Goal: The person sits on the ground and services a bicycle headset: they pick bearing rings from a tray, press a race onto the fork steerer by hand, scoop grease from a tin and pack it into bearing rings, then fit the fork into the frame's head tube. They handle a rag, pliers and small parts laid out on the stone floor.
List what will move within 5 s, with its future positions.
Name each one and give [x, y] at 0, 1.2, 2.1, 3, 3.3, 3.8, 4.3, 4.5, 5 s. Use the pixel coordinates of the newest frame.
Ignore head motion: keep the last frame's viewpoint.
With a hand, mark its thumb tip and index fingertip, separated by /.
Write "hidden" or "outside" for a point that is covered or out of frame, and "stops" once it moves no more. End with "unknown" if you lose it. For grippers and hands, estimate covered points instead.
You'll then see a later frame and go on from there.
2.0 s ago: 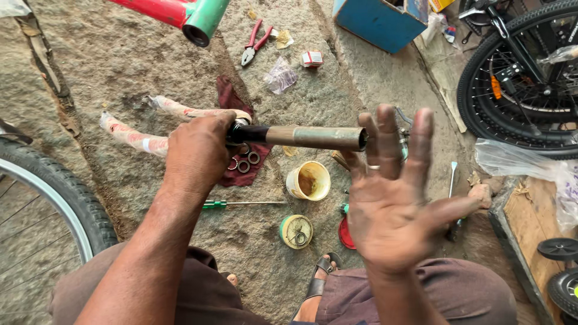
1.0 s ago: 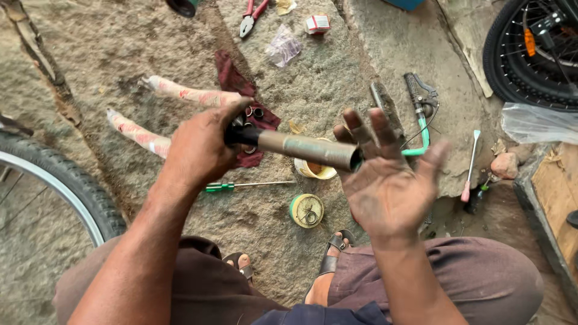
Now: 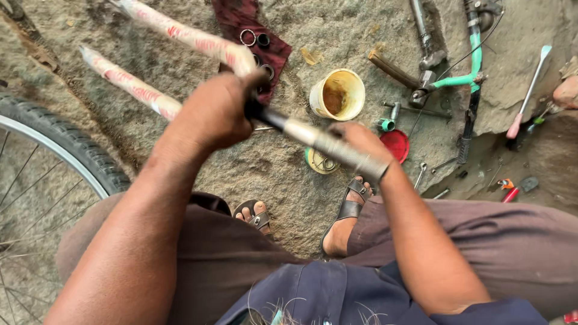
bicycle fork with wrapped blades: [237, 97] [199, 133] [197, 125] stops
red round lid: [394, 146] [396, 78] [333, 97] [395, 135] [411, 158] stops
white grease tub: [338, 96] [338, 96] hidden hidden [394, 156] stops
green plastic jar: [315, 158] [315, 158] [315, 158] [315, 158] [315, 158] [315, 158] [315, 158] [313, 154] [306, 144]
pale yellow jar lid: [323, 160] [323, 160] [323, 160] [323, 160] [323, 160] [323, 160] [323, 160] [323, 160] [315, 142]
metal headset ring: [328, 164] [328, 164] [328, 164] [328, 164] [328, 164] [327, 164] [289, 118] [255, 101] [255, 101]
left hand: [251, 115]/[264, 92] [206, 148]/[223, 133] [263, 116]/[260, 85] [256, 132]/[266, 106] [256, 130]/[264, 108] [251, 115]/[253, 95] [269, 89]/[256, 53] [247, 75]/[227, 54] [270, 45]/[254, 51]
right hand: [324, 147]/[324, 135] [387, 93]/[393, 95] [316, 98]/[337, 79] [388, 129]/[386, 118] [400, 147]/[415, 125] [327, 159]/[326, 150] [284, 116]/[290, 109] [264, 109]/[272, 98] [299, 157]/[321, 118]

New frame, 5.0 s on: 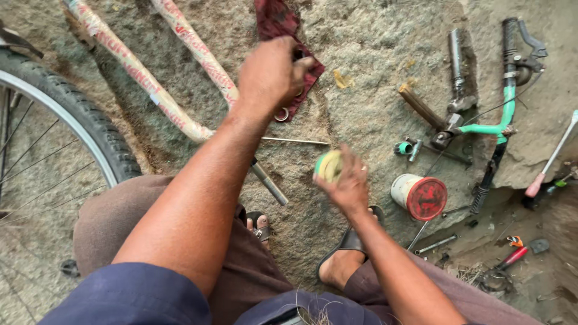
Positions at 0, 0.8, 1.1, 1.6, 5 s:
green plastic jar: [325, 167] [304, 78] [301, 55] [316, 88] [297, 160]
pale yellow jar lid: [334, 167] [362, 93] [328, 141] [324, 146] [324, 146]
small red box: hidden [316, 63] [310, 38] [323, 75] [302, 146]
left hand: [308, 63]/[290, 66] [285, 9]/[322, 44] outside/[301, 23] [291, 28]/[316, 60] unknown
right hand: [313, 177]/[342, 142] [329, 120]/[369, 62] [315, 151]/[344, 137] [299, 125]/[352, 61] [316, 165]/[333, 153]

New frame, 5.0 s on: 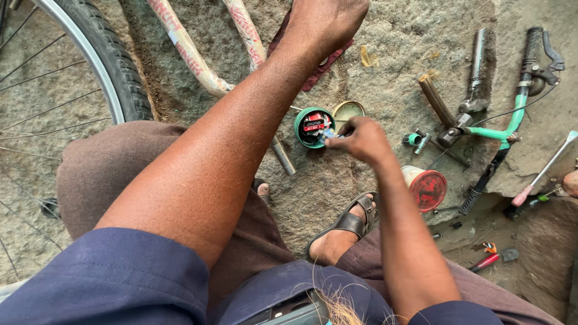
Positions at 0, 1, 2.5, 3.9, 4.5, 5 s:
small red box: [313, 123] [315, 121] [355, 129] stops
right hand: [326, 144]/[343, 135] [316, 124]/[325, 126] [312, 141]/[314, 128] [349, 124]/[344, 111] [344, 127]/[341, 116] [344, 125]/[341, 114]

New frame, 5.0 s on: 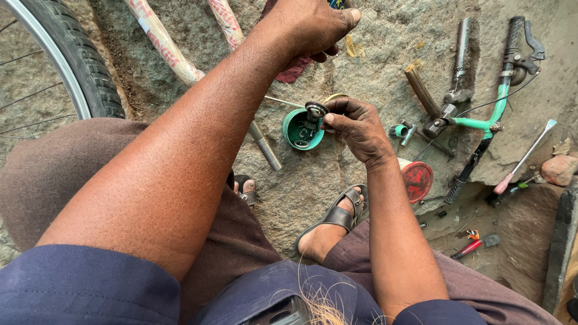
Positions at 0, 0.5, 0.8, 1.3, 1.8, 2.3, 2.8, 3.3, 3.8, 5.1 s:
small red box: [341, 122] [341, 122] [341, 122] [341, 122] [341, 122] [342, 122] [336, 117] [302, 128] stops
small dark blue box: [336, 4] hidden hidden hidden hidden hidden hidden [350, 22] [340, 12] [308, 110]
small clear bag of ball bearings: hidden hidden hidden hidden [346, 119] [346, 119] [346, 119] [346, 119] [346, 119] [365, 109]
round metal bearing cup: [316, 110] [312, 119] [325, 116] [327, 114] [305, 130] [296, 135] [296, 135] hidden hidden hidden
left hand: [355, 14]/[339, 14] [358, 16]/[341, 26] [356, 16]/[341, 20] [356, 16]/[342, 25] [355, 17]/[334, 36] [354, 17]/[336, 36] [354, 20]/[331, 45] outside/[356, 11] [356, 17]/[349, 12] [300, 107]/[308, 99]
right hand: [329, 118]/[325, 106] [326, 119]/[322, 110] [340, 115]/[335, 106] [339, 113]/[335, 106] [304, 129]/[303, 122] [340, 125]/[357, 107] [330, 127]/[343, 108] [307, 141]/[308, 129] [350, 108]/[353, 100] [355, 105]/[353, 101]

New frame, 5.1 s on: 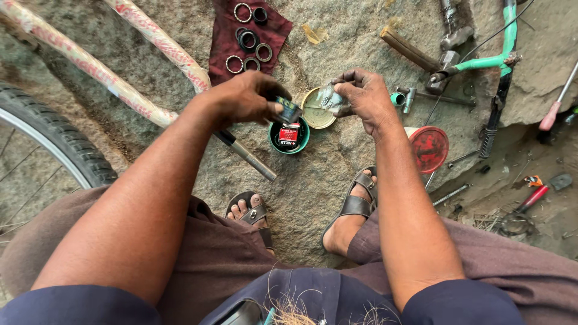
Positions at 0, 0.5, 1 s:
small dark blue box: [287, 110] [274, 121] [277, 126]
small clear bag of ball bearings: [329, 97] [310, 89] [319, 109]
left hand: [277, 110]/[286, 99] [276, 127]/[272, 111] [274, 131]/[273, 117]
right hand: [338, 87]/[336, 83] [319, 72]/[317, 67] [321, 96]/[322, 93]

